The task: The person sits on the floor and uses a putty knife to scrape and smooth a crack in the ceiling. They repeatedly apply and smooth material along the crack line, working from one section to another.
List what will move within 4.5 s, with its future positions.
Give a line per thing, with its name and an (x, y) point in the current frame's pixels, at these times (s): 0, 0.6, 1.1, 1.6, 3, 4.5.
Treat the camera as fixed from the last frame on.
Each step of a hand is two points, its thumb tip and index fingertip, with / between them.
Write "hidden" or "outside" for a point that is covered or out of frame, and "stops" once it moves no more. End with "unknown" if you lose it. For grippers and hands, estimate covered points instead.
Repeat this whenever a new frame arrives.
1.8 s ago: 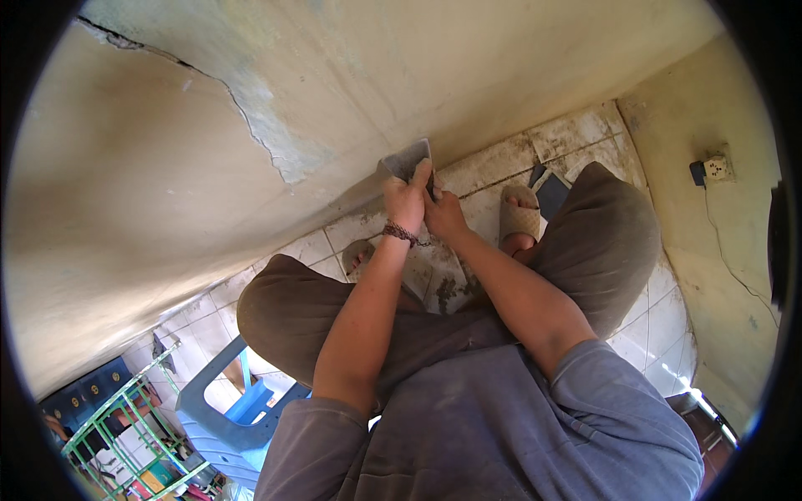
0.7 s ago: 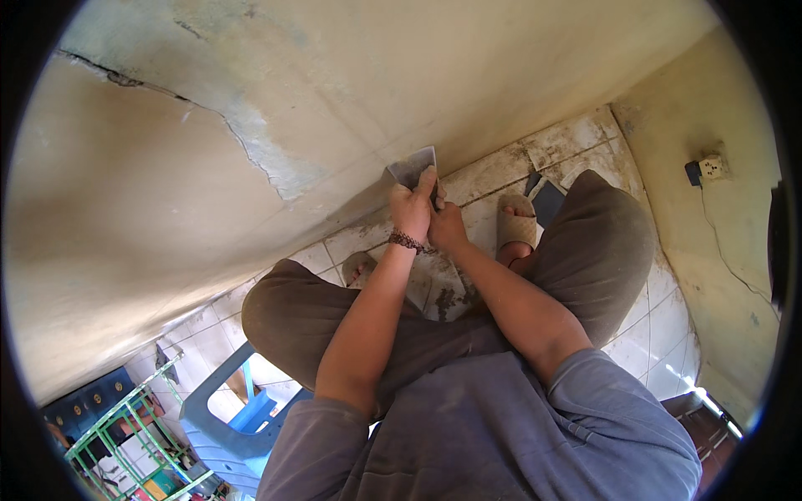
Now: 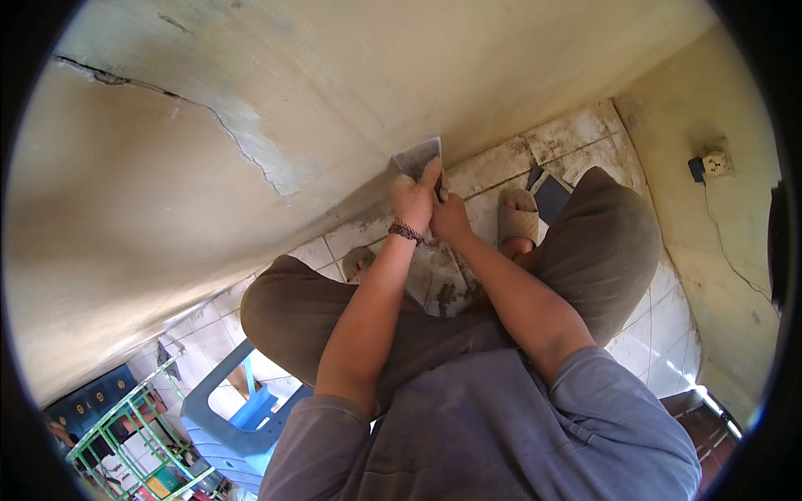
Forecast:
metal putty knife with yellowish handle: (425, 165) (426, 165) (417, 166) (402, 170) (395, 179) (386, 166)
left hand: (437, 157)/(440, 175) (439, 153)/(442, 170) (430, 160)/(434, 171) (413, 163)/(421, 176) (406, 169)/(412, 179) (391, 160)/(401, 177)
right hand: (422, 187)/(426, 198) (421, 180)/(427, 181) (414, 186)/(423, 179) (404, 195)/(414, 188) (399, 197)/(408, 193) (387, 192)/(394, 197)

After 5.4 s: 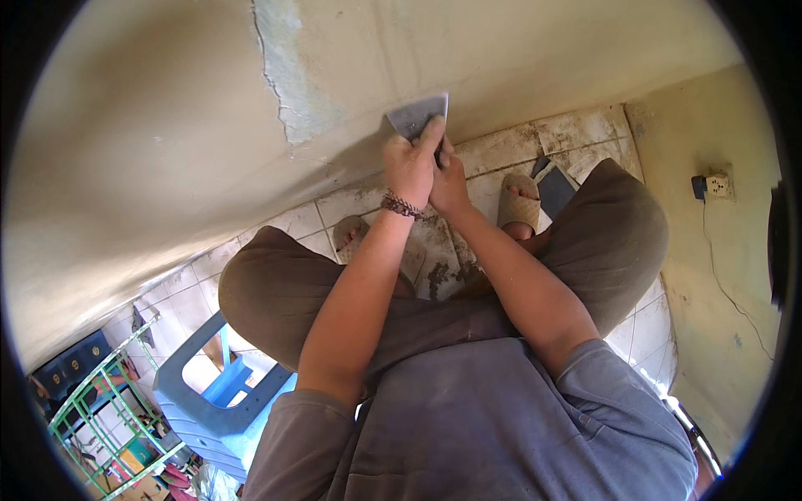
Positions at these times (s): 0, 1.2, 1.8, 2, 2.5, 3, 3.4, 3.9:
metal putty knife with yellowish handle: (424, 124) (441, 127) (439, 137) (433, 146) (417, 154) (391, 197) (392, 227) (448, 225)
left hand: (440, 126)/(445, 140) (462, 113)/(464, 140) (459, 128)/(459, 141) (449, 139)/(450, 149) (434, 138)/(430, 139) (381, 172)/(367, 175) (294, 171)/(312, 169) (226, 175)/(286, 157)
right hand: (420, 157)/(425, 153) (431, 149)/(436, 165) (435, 160)/(436, 170) (431, 167)/(431, 174) (416, 177)/(425, 197) (394, 220)/(405, 224) (411, 249)/(413, 246) (463, 244)/(471, 250)

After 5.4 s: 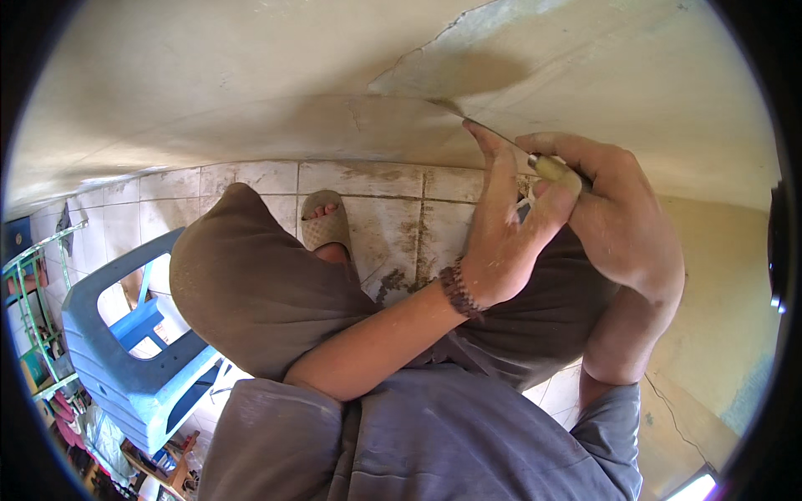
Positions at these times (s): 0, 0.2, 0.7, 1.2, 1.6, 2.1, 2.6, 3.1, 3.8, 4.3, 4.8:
metal putty knife with yellowish handle: (511, 144) (554, 152) (535, 140) (509, 140) (460, 133) (466, 132) (466, 129) (468, 129) (450, 131) (434, 134) (450, 137)
left hand: (602, 218)/(522, 124) (606, 242)/(536, 127) (616, 253)/(527, 113) (605, 236)/(533, 125) (589, 236)/(520, 123) (576, 226)/(501, 121) (566, 219)/(493, 125) (567, 215)/(467, 109) (560, 202)/(469, 118) (515, 178)/(489, 140) (523, 193)/(481, 125)
right hand: (569, 189)/(543, 153) (590, 203)/(560, 155) (580, 197)/(553, 153) (555, 188)/(532, 152) (542, 181)/(527, 142) (527, 184)/(507, 146) (521, 171)/(498, 141) (517, 165)/(485, 137) (517, 152)/(487, 136) (504, 160)/(474, 140) (509, 174)/(480, 145)

